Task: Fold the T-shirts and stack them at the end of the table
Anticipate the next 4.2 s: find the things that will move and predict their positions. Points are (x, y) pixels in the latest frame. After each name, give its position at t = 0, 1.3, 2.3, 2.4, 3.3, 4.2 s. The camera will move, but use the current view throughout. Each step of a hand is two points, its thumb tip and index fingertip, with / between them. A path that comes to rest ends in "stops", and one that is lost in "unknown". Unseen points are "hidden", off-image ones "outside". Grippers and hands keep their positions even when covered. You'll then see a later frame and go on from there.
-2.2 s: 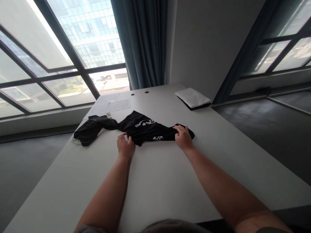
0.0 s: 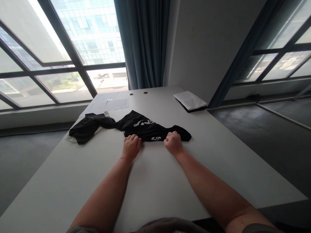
black T-shirt with white lettering: (149, 128) (149, 129) (149, 128) (149, 128) (149, 129) (148, 138)
left hand: (140, 139)/(140, 142) (140, 140)/(139, 145) (142, 142)/(139, 130) (142, 141)/(137, 129) (139, 139)/(130, 131) (138, 138)/(139, 139)
right hand: (167, 139)/(167, 143) (165, 140)/(164, 138) (162, 141)/(164, 126) (161, 141)/(164, 126) (159, 142)/(163, 129) (159, 143)/(159, 136)

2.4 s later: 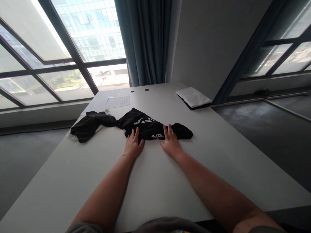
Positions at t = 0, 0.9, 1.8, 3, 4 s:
black T-shirt with white lettering: (150, 127) (149, 128) (149, 137) stops
left hand: (143, 140)/(137, 128) (139, 138)/(131, 130) (138, 138)/(139, 138) (139, 139)/(139, 139) (139, 137)/(138, 136)
right hand: (162, 140)/(165, 125) (160, 141)/(164, 128) (159, 142)/(160, 135) (157, 146)/(158, 136) (161, 143)/(159, 135)

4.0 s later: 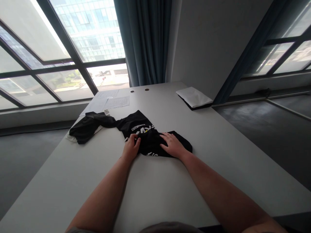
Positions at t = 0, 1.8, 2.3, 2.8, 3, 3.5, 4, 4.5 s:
black T-shirt with white lettering: (149, 138) (147, 141) (149, 139) (148, 143) (148, 144) (150, 144) stops
left hand: (139, 138)/(138, 137) (121, 148)/(124, 150) unknown
right hand: (161, 144)/(160, 136) (182, 145)/(183, 142) (192, 140)/(192, 132) (195, 134)/(196, 132) (198, 132)/(199, 132) (172, 150)/(168, 144) (172, 148)/(170, 138) (173, 148)/(170, 138)

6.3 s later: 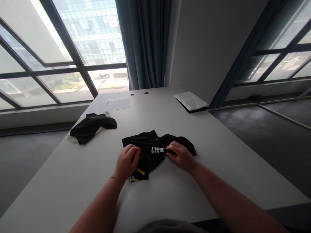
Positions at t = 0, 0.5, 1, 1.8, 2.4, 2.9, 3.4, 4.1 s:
black T-shirt with white lettering: (153, 152) (152, 149) (153, 156) (153, 159) (152, 160) (148, 150) (149, 149) (150, 148)
left hand: (140, 153)/(142, 149) (147, 163)/(147, 162) (142, 156)/(139, 158) (134, 156)/(135, 155) (127, 148)/(125, 140) (117, 140)/(121, 134) (134, 147)/(133, 139) (136, 135)/(133, 130)
right hand: (168, 152)/(166, 149) (170, 149)/(167, 148) (170, 149)/(168, 149) (178, 143)/(176, 144) (186, 135)/(186, 134) (178, 128)/(179, 125) (169, 141)/(169, 135) (172, 132)/(171, 129)

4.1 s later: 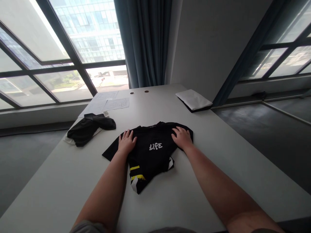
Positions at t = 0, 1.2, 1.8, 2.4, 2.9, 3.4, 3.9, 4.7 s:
black T-shirt with white lettering: (151, 150) (153, 132) (154, 137) (154, 135) (153, 128) (156, 142) (157, 152) (156, 153)
left hand: (136, 137)/(133, 131) (143, 151)/(143, 144) (137, 142)/(137, 148) (148, 153)/(145, 142) (140, 137)/(142, 135) (126, 158)/(127, 158) (123, 172)/(127, 172) (142, 133)/(138, 128)
right hand: (173, 134)/(172, 130) (167, 139)/(167, 136) (174, 136)/(174, 135) (164, 149)/(162, 142) (174, 131)/(173, 129) (193, 143)/(193, 139) (209, 168)/(204, 171) (171, 133)/(174, 127)

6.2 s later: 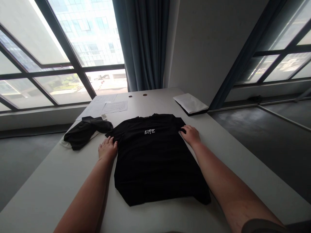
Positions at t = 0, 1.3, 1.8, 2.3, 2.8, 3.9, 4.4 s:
black T-shirt with white lettering: (153, 157) (154, 153) (153, 144) (153, 145) (153, 153) (154, 151) (154, 154)
left hand: (116, 142)/(114, 137) (125, 141)/(126, 134) (127, 136)/(130, 135) (126, 182)/(127, 180) (110, 190)/(112, 185) (115, 186)/(116, 185) (114, 198)/(116, 198)
right hand: (182, 131)/(182, 128) (173, 136)/(172, 130) (176, 128)/(174, 125) (196, 186)/(191, 181) (210, 182)/(211, 189) (209, 187)/(207, 188) (207, 189)/(203, 190)

